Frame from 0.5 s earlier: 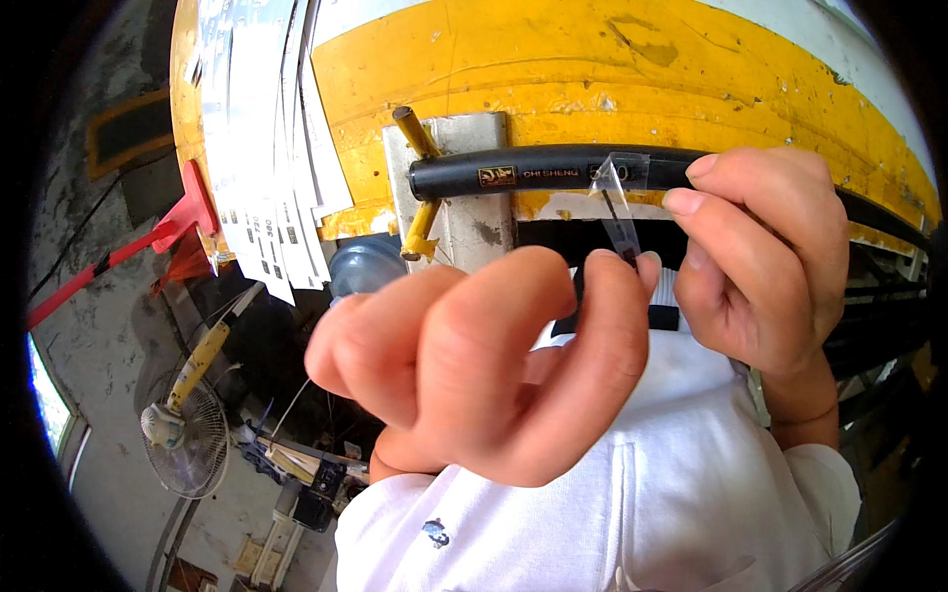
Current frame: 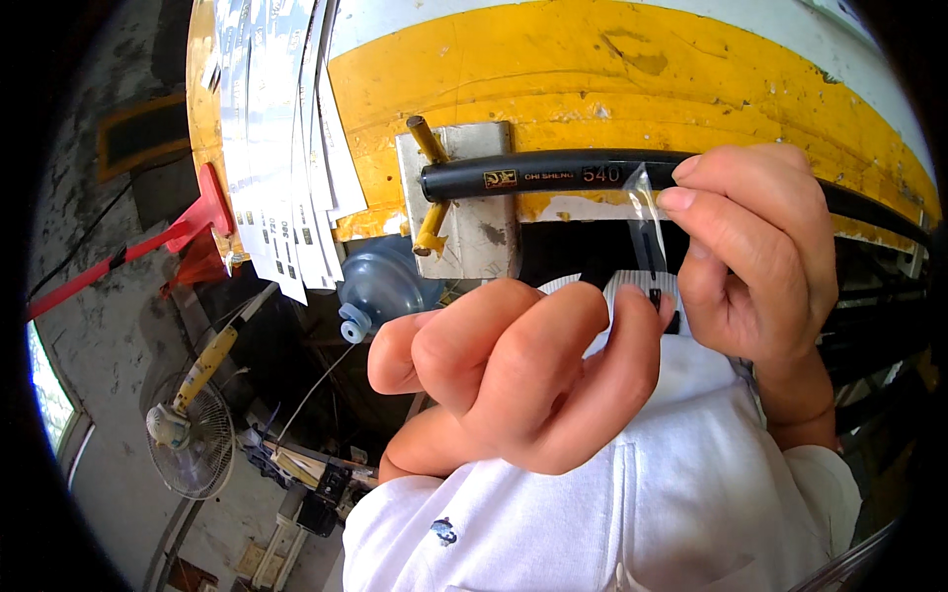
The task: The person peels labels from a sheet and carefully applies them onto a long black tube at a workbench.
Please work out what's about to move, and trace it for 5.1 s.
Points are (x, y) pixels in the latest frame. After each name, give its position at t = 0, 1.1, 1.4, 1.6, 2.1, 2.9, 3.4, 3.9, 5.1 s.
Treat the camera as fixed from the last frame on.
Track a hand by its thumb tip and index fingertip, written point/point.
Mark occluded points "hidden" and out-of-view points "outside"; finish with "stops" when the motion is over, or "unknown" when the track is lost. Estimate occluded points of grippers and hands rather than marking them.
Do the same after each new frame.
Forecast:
long black tube: (670, 169) (636, 400) (636, 400) (636, 400) (636, 400) (763, 180) (897, 410) (882, 444) (847, 405)
clear label transfer film: (646, 225) (390, 337) (234, 108) (204, 60) (232, 46) hidden hidden hidden hidden
left hand: (622, 298)/(644, 300) (384, 385)/(369, 334) (338, 354)/(314, 328) (342, 356)/(321, 340) (368, 350)/(346, 341) (543, 290)/(475, 171) (796, 436)/(741, 362) (800, 531)/(838, 442) (779, 399)/(807, 385)
right hand: (701, 209)/(682, 192) (433, 309)/(394, 310) (228, 93)/(229, 74) (199, 56)/(198, 45) (224, 37)/(214, 18) (802, 194)/(790, 142) unknown

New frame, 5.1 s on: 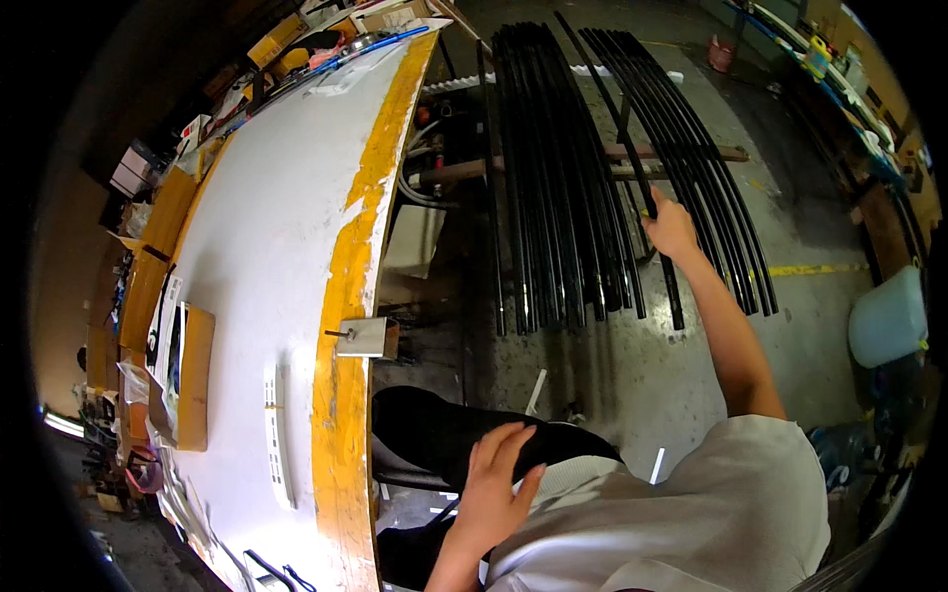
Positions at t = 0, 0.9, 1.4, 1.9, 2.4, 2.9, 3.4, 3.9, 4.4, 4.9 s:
loose stack of white label sheets: outside outside outside outside outside outside outside (223, 555) (239, 501) (319, 503)
rubber-banded bundle of label strips: (277, 432) (277, 432) (281, 444) (310, 437) (274, 446) stops
left hand: (544, 469)/(535, 429) outside outside/(300, 533) (338, 550)/(327, 547) outside outside outside (235, 582)/(258, 533) (262, 513)/(275, 489) (313, 481)/(335, 471)
right hand: (649, 218)/(659, 183) (573, 188)/(595, 193) (295, 385)/(263, 389) (317, 388)/(296, 393) (302, 470)/(288, 475) (335, 489)/(320, 490) (294, 558)/(303, 538) (200, 523)/(220, 525) (193, 409)/(215, 419) (330, 483)/(322, 460)

